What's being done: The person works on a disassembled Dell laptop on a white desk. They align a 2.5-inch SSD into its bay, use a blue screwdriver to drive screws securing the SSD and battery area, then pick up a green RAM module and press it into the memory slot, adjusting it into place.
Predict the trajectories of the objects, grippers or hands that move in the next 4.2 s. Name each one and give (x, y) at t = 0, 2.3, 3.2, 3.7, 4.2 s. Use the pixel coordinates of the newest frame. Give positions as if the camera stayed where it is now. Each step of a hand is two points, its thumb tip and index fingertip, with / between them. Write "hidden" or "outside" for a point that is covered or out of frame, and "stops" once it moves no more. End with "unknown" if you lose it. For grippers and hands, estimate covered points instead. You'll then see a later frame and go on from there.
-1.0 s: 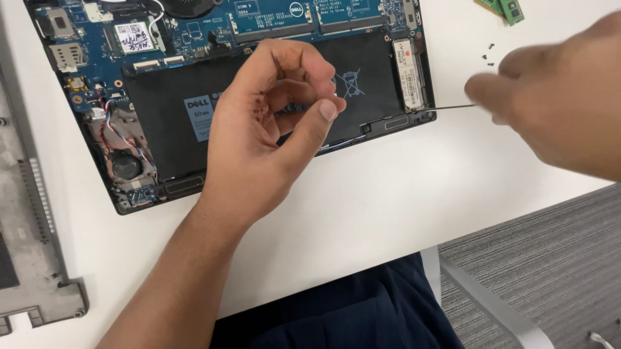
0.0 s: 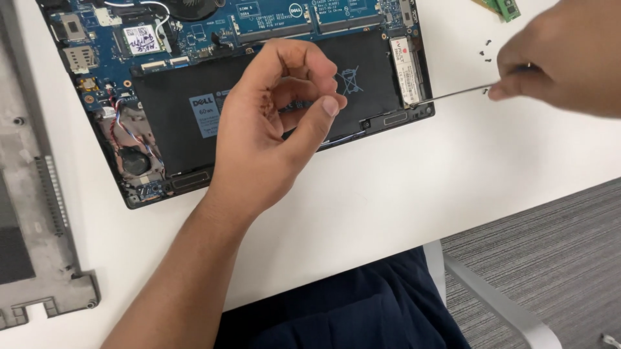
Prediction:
blue-handled screwdriver: (495, 85) (491, 95) (493, 78) (499, 69) (510, 70)
left hand: (334, 102)/(328, 83) (331, 80)/(326, 48) (489, 94)/(506, 69) (473, 77)/(485, 69) (496, 87)/(499, 67)
right hand: (489, 98)/(520, 91) (500, 128)/(501, 128) (514, 76)/(541, 67) (525, 83)/(519, 58) (526, 56)/(547, 49)

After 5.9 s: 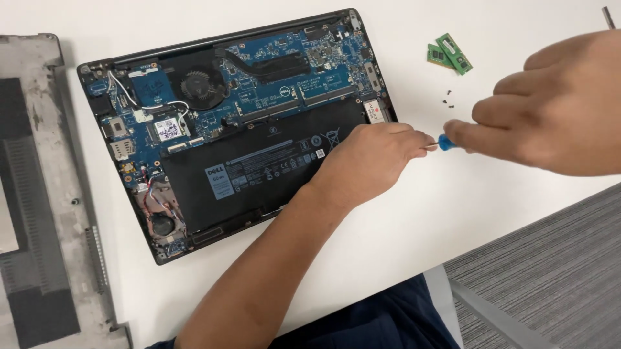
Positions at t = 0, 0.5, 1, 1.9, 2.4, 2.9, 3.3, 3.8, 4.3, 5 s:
blue-handled screwdriver: (443, 142) (432, 140) (447, 127) (448, 140) (461, 127) (470, 132) (452, 138) (458, 125) (462, 134) (453, 125)
left hand: (414, 154)/(425, 148) (427, 152)/(421, 145) (380, 136)/(389, 103) (355, 186)/(346, 113) (357, 195)/(348, 119) (356, 194)/(346, 119) (359, 195)/(349, 117) (357, 192)/(347, 119) (346, 196)/(357, 137) (359, 174)/(381, 154)
right hand: (486, 136)/(454, 128) (461, 141)/(479, 133) (467, 141)/(496, 117) (480, 148)/(457, 129) (467, 126)/(483, 120) (480, 140)/(503, 130) (480, 138)/(467, 137) (483, 131)/(469, 108) (463, 139)/(497, 128) (465, 134)/(474, 113)

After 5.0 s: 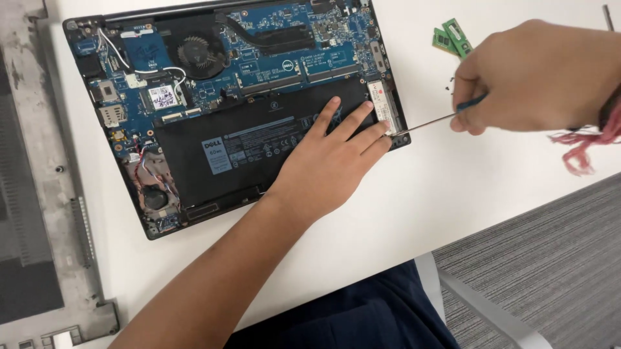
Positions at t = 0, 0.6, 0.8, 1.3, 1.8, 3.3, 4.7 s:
blue-handled screwdriver: (457, 112) (459, 125) (459, 129) (490, 108) (486, 130) (472, 130) (449, 118)
left hand: (361, 158)/(383, 139) (366, 161)/(380, 148) (364, 169)/(385, 151) (356, 164)/(392, 148) (354, 163)/(388, 144) (354, 161)/(389, 142) (364, 166)/(384, 124)
right hand: (469, 122)/(478, 102) (463, 125)/(476, 107) (477, 142)/(500, 122) (505, 137)/(493, 121) (492, 150)/(494, 134) (481, 143)/(475, 129) (454, 133)/(471, 114)

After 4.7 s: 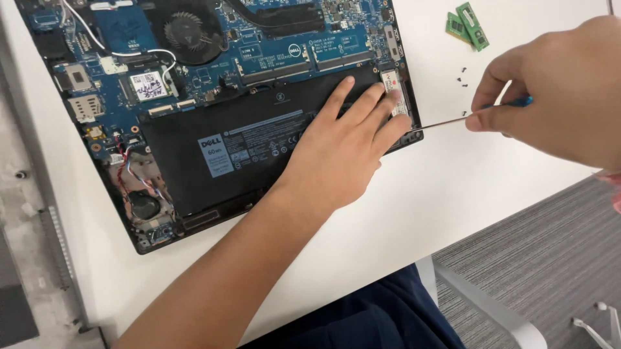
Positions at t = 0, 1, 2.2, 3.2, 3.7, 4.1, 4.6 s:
blue-handled screwdriver: (474, 115) (488, 132) (498, 140) (427, 120) (446, 136) (440, 137) (415, 114)
opened Dell laptop: (238, 100) (238, 100) (238, 100) (293, 110) (305, 113) (323, 108) (315, 99)
left hand: (375, 160)/(402, 116) (385, 162)/(405, 100) (383, 166)/(404, 105) (395, 181)/(418, 139) (276, 232)/(258, 191) (234, 231)/(132, 196) (228, 245)/(116, 190)
right hand: (478, 132)/(498, 113) (483, 125)/(500, 138) (498, 141)/(496, 139) (415, 133)/(398, 116) (421, 151)/(423, 128) (437, 139)/(441, 125) (404, 124)/(404, 109)

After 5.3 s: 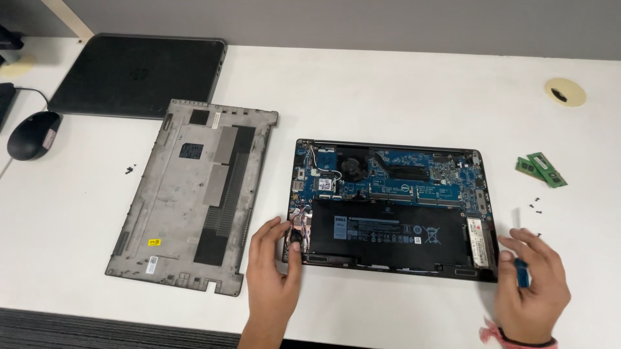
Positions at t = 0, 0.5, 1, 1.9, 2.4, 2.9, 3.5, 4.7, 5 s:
blue-handled screwdriver: (520, 262) (451, 251) (469, 232) (465, 231) (464, 234) (471, 233) (465, 218) (483, 140) (483, 140)
left hand: (292, 242)/(283, 222) (312, 255)/(311, 237) (316, 263)/(296, 222) (285, 245)/(280, 218) (289, 242)/(284, 220) (295, 243)/(283, 216) (300, 243)/(287, 221) (285, 276)/(266, 254) (297, 256)/(283, 233)
right hand: (509, 248)/(511, 241) (467, 260)/(457, 225) (490, 253)/(476, 230) (485, 249)/(476, 233) (484, 252)/(474, 235) (490, 252)/(487, 229) (487, 238)/(499, 223) (567, 186)/(578, 176) (553, 189)/(577, 179)

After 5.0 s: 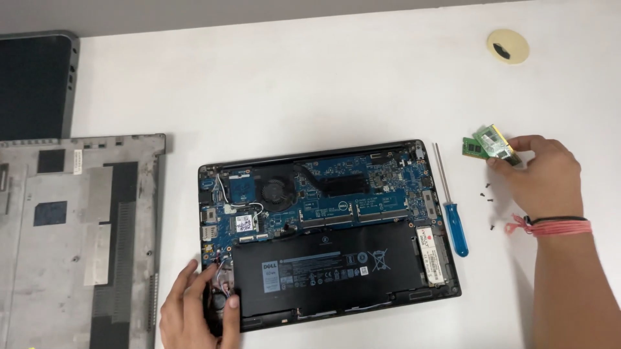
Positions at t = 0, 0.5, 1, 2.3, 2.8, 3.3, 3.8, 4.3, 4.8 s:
green RAM module: (497, 145) (394, 173) (321, 148) (329, 190) (330, 192) (329, 192) (329, 195) stops
left hand: (230, 298)/(208, 273) (349, 231)/(335, 179) (305, 151)/(303, 154) (301, 186)/(304, 186) (305, 187)/(309, 185) (305, 188)/(308, 186) (300, 190)/(307, 188) (301, 196)/(306, 192) (304, 213)/(309, 191)
right hand: (493, 162)/(516, 148) (397, 195)/(407, 177) (354, 158)/(339, 150) (362, 181)/(354, 178) (361, 183)/(355, 182) (356, 185)/(355, 180) (355, 184)/(355, 179) (353, 193)/(352, 184) (353, 208)/(348, 187)

